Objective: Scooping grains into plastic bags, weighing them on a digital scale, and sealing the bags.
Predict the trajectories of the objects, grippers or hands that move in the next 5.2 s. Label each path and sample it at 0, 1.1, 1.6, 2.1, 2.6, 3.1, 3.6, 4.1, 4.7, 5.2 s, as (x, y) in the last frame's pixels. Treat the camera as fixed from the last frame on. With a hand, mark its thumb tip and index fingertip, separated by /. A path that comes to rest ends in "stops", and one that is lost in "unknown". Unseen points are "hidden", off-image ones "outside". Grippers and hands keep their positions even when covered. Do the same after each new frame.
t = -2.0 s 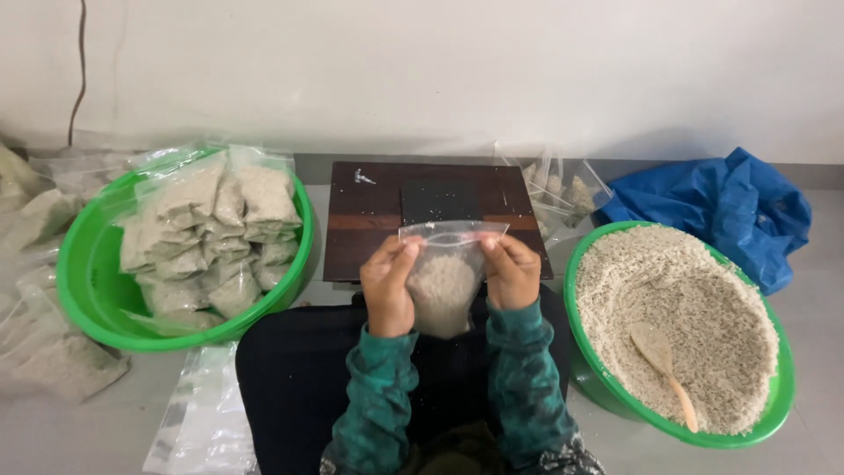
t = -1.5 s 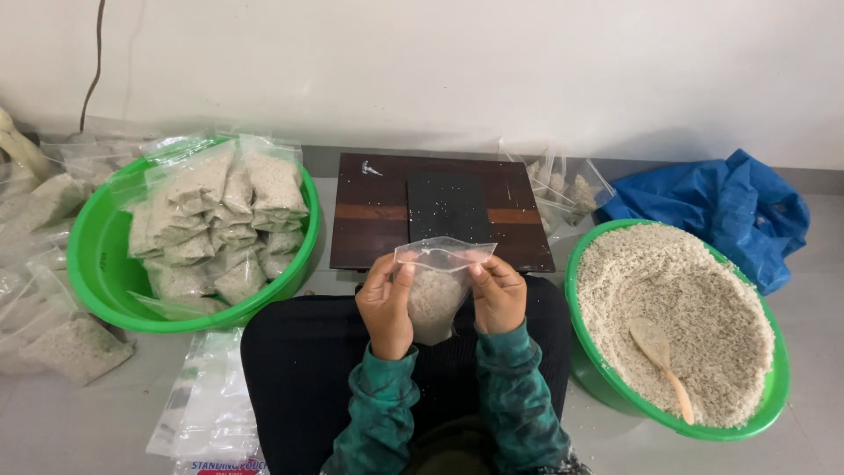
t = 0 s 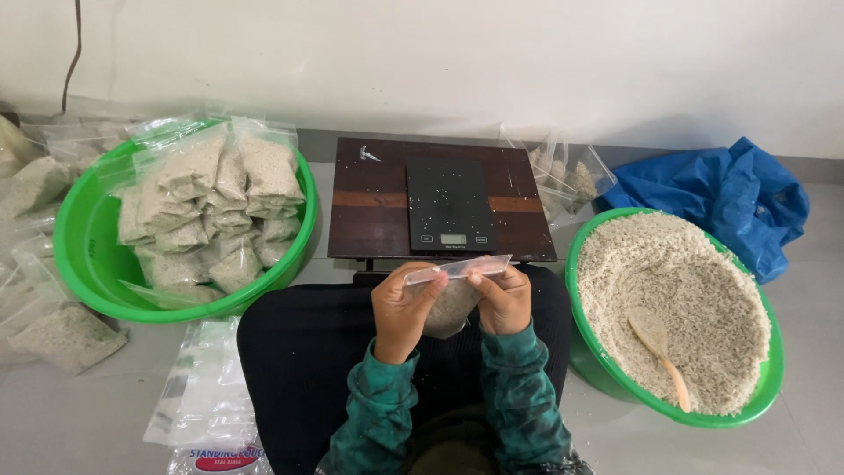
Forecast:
clear zip bag filled with grains: (451, 298) (390, 275) (235, 218) (235, 245) (226, 253) stops
clear plastic zip pouch: (211, 383) (211, 383) (211, 383) (211, 383) (211, 383) (211, 383) (208, 391) (219, 310) (345, 258) (350, 260)
left hand: (449, 278)/(444, 277) (370, 258)/(366, 253) (182, 215)/(129, 202) (229, 253)/(213, 248) (134, 316)/(112, 314) (234, 399)/(212, 410) (177, 402)/(173, 404) (199, 363)/(197, 347) (363, 300)/(348, 273) (377, 299)/(357, 277)
right hand: (471, 275)/(474, 272) (410, 302)/(414, 250) (246, 253)/(268, 208) (260, 254)/(269, 237) (241, 257)/(234, 237) (235, 352)/(234, 347) (241, 351)/(238, 346) (254, 412)/(236, 360) (357, 331)/(360, 279) (367, 318)/(366, 279)

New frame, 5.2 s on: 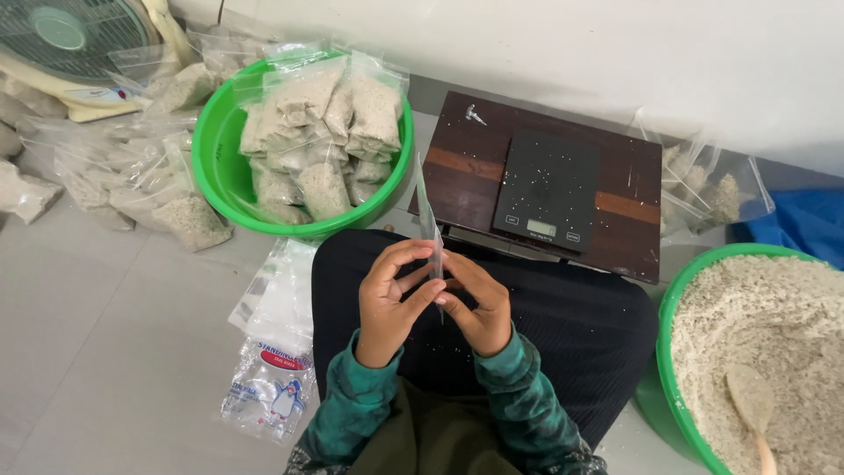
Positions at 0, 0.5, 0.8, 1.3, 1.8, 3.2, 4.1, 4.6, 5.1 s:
clear plastic zip pouch: (430, 231) (414, 226) (454, 238) (435, 269) (460, 274) (522, 236) (582, 237) (727, 269) (792, 286)
left hand: (447, 280)/(432, 251) (435, 280)/(432, 278) (426, 277)/(426, 278) (480, 299)/(444, 241) (488, 306)/(480, 242) (488, 303)/(437, 202) (546, 317)/(518, 213) (678, 331)/(676, 233) (706, 340)/(711, 254)
right hand: (431, 294)/(441, 255) (442, 276)/(444, 258) (478, 257)/(475, 239) (483, 289)/(475, 278) (510, 279)/(495, 264) (569, 269)/(570, 268) (577, 282)/(581, 282) (822, 402)/outside (755, 456)/(759, 458)

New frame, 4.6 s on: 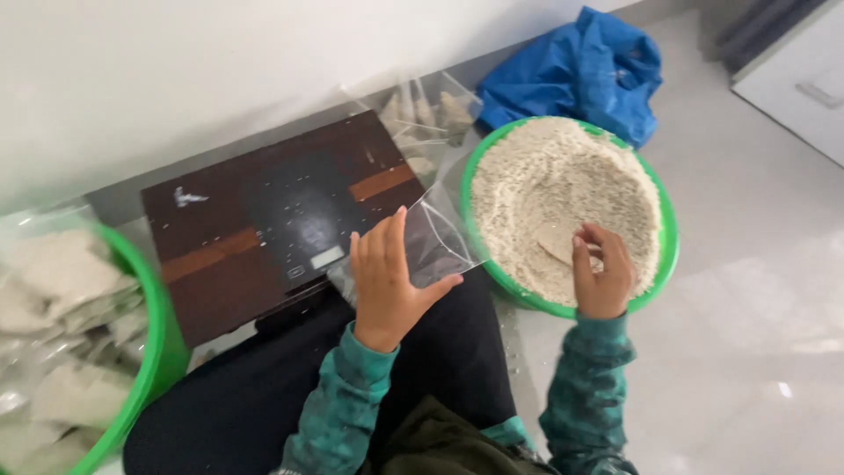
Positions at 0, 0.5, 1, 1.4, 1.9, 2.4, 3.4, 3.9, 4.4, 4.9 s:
clear plastic zip pouch: (419, 248) (450, 244) (449, 247) (455, 251) (490, 234) (518, 221) (548, 210) (525, 195) (502, 191) (498, 194)
wooden rice spoon: (564, 248) (569, 250) (551, 255) (533, 240) (590, 227) (605, 237) (581, 202) (637, 181) (588, 270) (531, 264)
left hand: (464, 276)/(400, 207) (486, 264)/(440, 198) (476, 262)/(442, 204) (493, 270)/(453, 204) (518, 256)/(502, 198) (538, 256)/(552, 195) (562, 229)/(553, 163) (542, 212)/(517, 152) (523, 205)/(488, 144) (518, 208)/(483, 146)
right hand: (578, 239)/(587, 225) (591, 278)/(594, 275) (564, 273)/(566, 269) (537, 247)/(537, 237) (617, 250)/(617, 248) (641, 250)/(637, 246) (606, 218)/(619, 225) (703, 206)/(687, 218) (629, 268)/(627, 272) (536, 264)/(539, 263)

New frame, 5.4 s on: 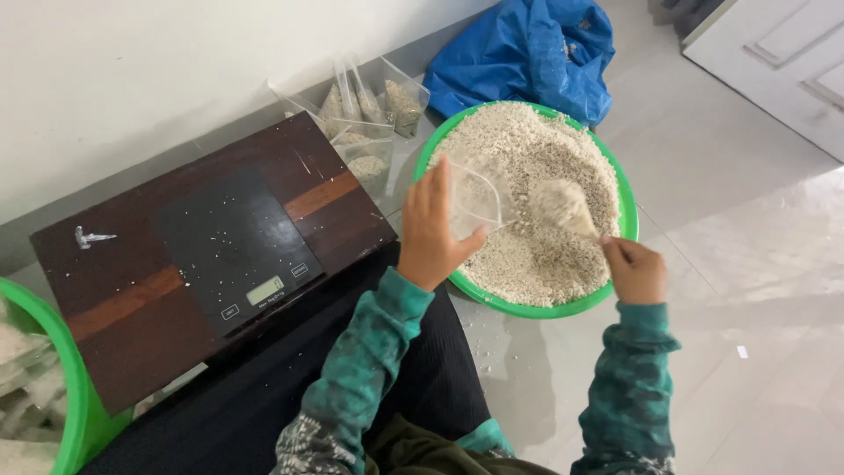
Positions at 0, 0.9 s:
clear plastic zip pouch: (462, 207) (500, 210)
wooden rice spoon: (570, 215) (558, 200)
left hand: (487, 227)/(447, 156) (514, 232)/(499, 176)
right hand: (603, 243)/(606, 241) (586, 234)/(591, 223)

